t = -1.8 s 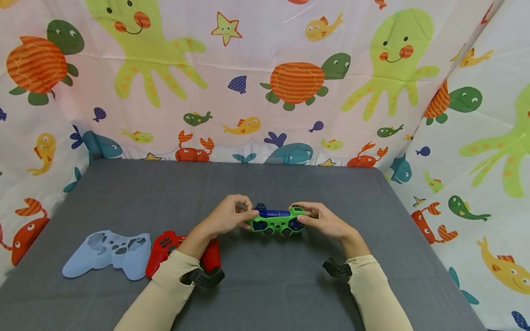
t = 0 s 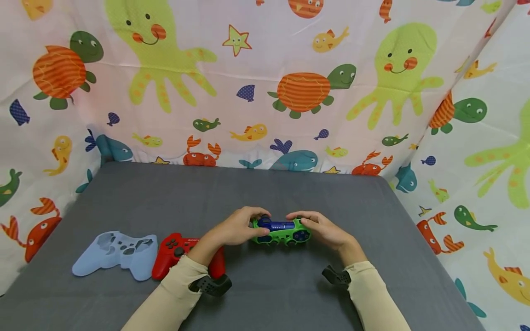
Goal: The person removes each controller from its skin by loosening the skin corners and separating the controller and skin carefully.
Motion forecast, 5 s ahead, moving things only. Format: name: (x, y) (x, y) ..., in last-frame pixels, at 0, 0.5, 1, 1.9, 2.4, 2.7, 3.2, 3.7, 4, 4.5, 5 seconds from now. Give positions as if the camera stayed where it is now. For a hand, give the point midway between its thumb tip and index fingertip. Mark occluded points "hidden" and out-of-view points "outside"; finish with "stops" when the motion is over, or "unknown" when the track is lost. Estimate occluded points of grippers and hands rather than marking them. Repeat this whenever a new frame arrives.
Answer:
left hand: (273, 223) (275, 225) (274, 231) (272, 224) (270, 219) (269, 217) stops
right hand: (293, 218) (295, 226) (298, 232) (304, 226) (307, 224) (308, 222) (309, 222) (306, 217) (305, 214) (306, 220) (313, 226)

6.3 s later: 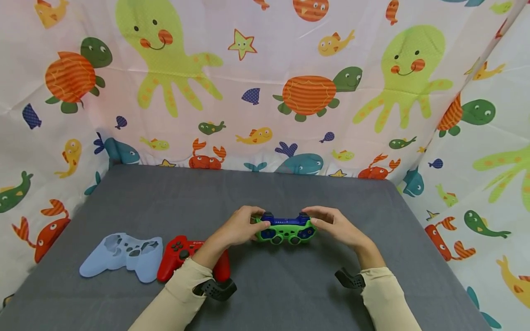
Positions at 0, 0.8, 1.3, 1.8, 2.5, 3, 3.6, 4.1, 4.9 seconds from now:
green silicone controller skin: (286, 231) (285, 227) (284, 223) (283, 218) (280, 222) stops
left hand: (271, 217) (269, 217) (267, 214) (265, 214) (265, 218) (264, 223) (262, 228) stops
right hand: (308, 215) (305, 213) (304, 211) (300, 218) (298, 219) (299, 223) (299, 224) (299, 224) (303, 227)

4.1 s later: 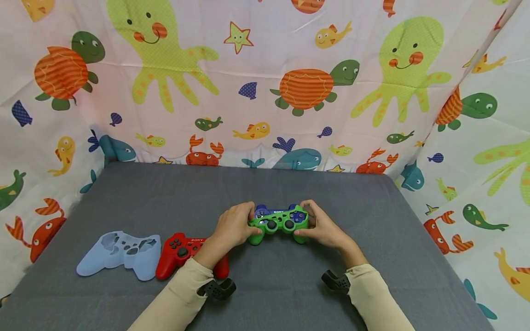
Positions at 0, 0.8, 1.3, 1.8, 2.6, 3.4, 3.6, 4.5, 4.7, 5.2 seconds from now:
left hand: (259, 226) (259, 226) (259, 225) (258, 223) (265, 219) (271, 223) (270, 225) (270, 221) (270, 221) (268, 227)

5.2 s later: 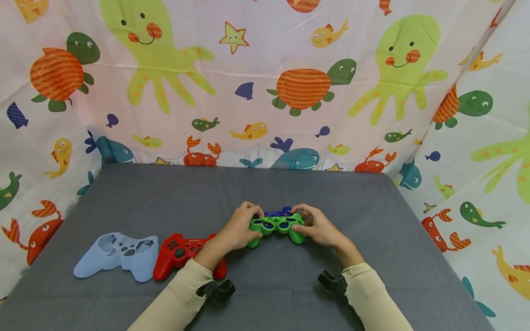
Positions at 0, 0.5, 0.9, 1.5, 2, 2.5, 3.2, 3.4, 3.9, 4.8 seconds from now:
left hand: (266, 227) (265, 227) (265, 228) (264, 229) (263, 228) (263, 227) (259, 227) (255, 231) (258, 225) (257, 221)

